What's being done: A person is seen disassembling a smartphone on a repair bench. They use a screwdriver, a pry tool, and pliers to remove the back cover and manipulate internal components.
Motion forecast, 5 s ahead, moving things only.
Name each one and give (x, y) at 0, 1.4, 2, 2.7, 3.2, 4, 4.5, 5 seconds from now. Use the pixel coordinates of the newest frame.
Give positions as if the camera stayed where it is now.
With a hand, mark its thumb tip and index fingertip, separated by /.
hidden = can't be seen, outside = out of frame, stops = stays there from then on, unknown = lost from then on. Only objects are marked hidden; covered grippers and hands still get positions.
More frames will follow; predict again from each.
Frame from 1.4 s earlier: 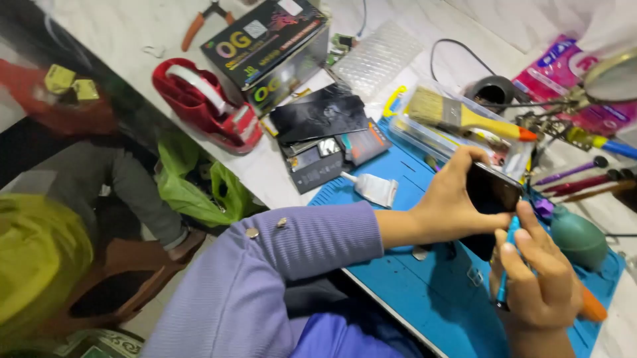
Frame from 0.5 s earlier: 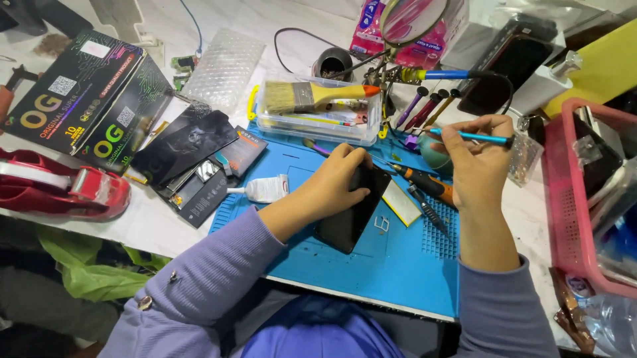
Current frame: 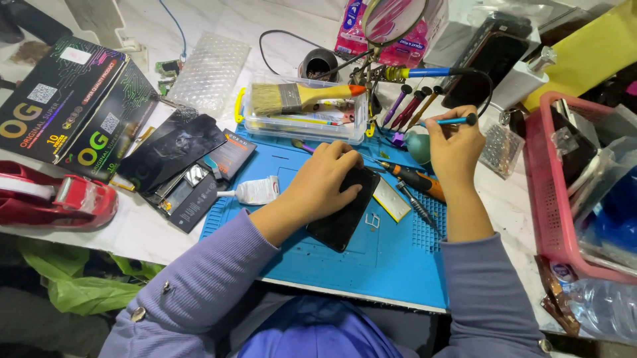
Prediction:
teal precision screwdriver: (448, 121) (450, 112) (438, 114) (423, 118) (434, 118) stops
orange-handled cutting pliers: outside outside outside outside outside outside outside (137, 129)
left hand: (355, 187)/(357, 167) (354, 190)/(357, 171) (355, 189)/(356, 171) (224, 223)/(230, 217) outside outside outside unknown
right hand: (429, 121)/(445, 120) (435, 117)/(448, 114) (430, 121)/(438, 115) (413, 125)/(423, 126) (420, 123)/(434, 117) (454, 116)/(454, 126) (468, 125)/(469, 129) (464, 141)/(468, 140)

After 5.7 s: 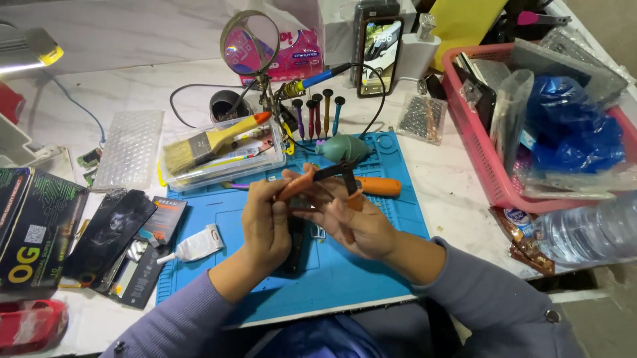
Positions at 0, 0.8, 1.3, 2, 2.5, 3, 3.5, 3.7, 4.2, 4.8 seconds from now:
orange-handled cutting pliers: (328, 182) (275, 182) (291, 185) stops
left hand: (275, 206)/(286, 182) (265, 200)/(273, 201) stops
right hand: (330, 203)/(301, 167) (385, 99)/(402, 69) (380, 69)/(382, 76) (375, 80)/(377, 70) (369, 84)/(364, 72) (375, 86)/(367, 73) (368, 76)/(382, 76) (382, 77)/(377, 69) (389, 80)/(381, 69) (388, 77)/(383, 70)

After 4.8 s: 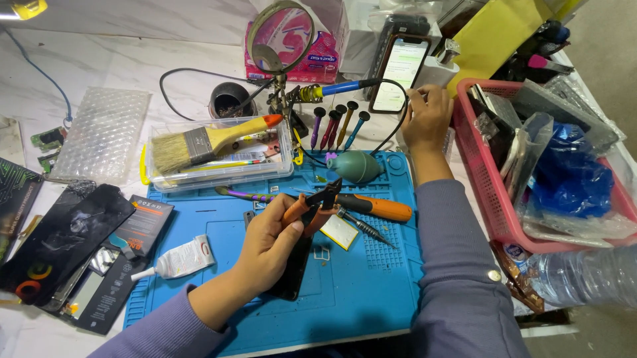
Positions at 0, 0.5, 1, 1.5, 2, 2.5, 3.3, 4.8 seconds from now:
right hand: (414, 98)/(410, 90) (407, 97)/(404, 97) (393, 113)/(386, 110) (394, 80)/(401, 46) (397, 92)/(419, 75) (383, 115)/(405, 97) (410, 95)/(414, 79) (392, 96)/(401, 73)

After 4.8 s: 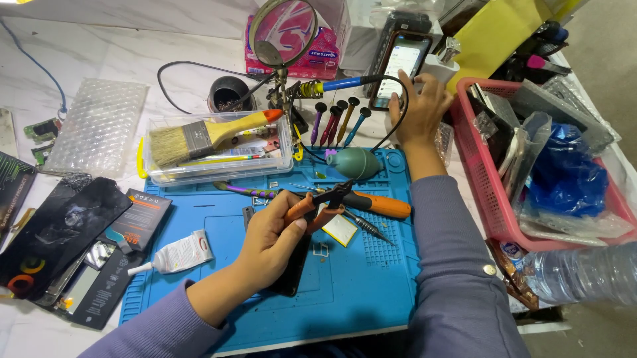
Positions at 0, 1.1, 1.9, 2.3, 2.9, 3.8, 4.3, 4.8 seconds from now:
orange-handled cutting pliers: (321, 205) (300, 216) (323, 207) (234, 218) (296, 287) (313, 285) stops
left hand: (299, 219)/(304, 223) (299, 211)/(289, 229) (310, 236)/(323, 219) (288, 209)/(285, 183) (313, 245)/(315, 243) (320, 242)/(325, 239) stops
right hand: (393, 93)/(403, 70) (397, 100)/(427, 87) (406, 102)/(429, 88) (406, 98)/(425, 81) (406, 91)/(427, 65) (396, 105)/(415, 88) (385, 107)/(410, 91) (386, 104)/(410, 92)

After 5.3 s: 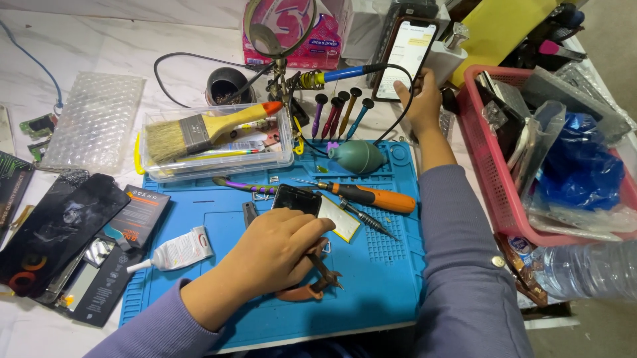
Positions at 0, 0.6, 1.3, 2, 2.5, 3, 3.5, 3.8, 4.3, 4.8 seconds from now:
orange-handled cutting pliers: (316, 278) (316, 279) (317, 279) (317, 278) (299, 270) (208, 233) (154, 171) (153, 157) (77, 173) (89, 188)
left hand: (320, 238)/(327, 233) (312, 240)/(328, 233) (312, 241)/(328, 234) (320, 238)/(326, 234) (312, 226)/(317, 214) (254, 182)/(263, 180) (160, 155)/(137, 132) (127, 137)/(125, 119) (78, 115)/(80, 99) (154, 130)/(165, 125)
right hand: (397, 82)/(412, 74) (402, 89)/(410, 74) (395, 90)/(411, 72) (403, 79)/(410, 75) (397, 79)/(410, 74) (412, 78)/(419, 73) (419, 82)/(423, 79) (417, 81)/(422, 79) (417, 87)/(420, 81) (406, 94)/(409, 79)

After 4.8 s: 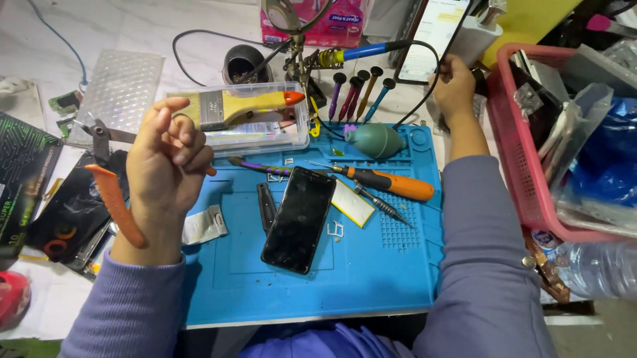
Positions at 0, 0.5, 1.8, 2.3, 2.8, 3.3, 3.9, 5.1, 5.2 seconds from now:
orange-handled cutting pliers: (108, 167) (205, 185) (202, 186) (203, 189) (206, 187) (206, 187) (206, 189) (217, 192) (233, 189)
left hand: (169, 111)/(180, 105) (261, 151)/(256, 158) (260, 150)/(258, 158) (261, 152)/(258, 159) (263, 152)/(261, 158) (262, 152)/(260, 159) (263, 153)/(260, 159) (264, 158)/(263, 161) (268, 164)/(267, 159)
right hand: (431, 76)/(435, 60) (429, 75)/(433, 58) (440, 57)/(438, 56) (423, 69)/(434, 59) (445, 54)/(437, 63) (449, 53)/(441, 71) (413, 83)/(434, 60) (423, 57)/(423, 41) (422, 58)/(428, 43)

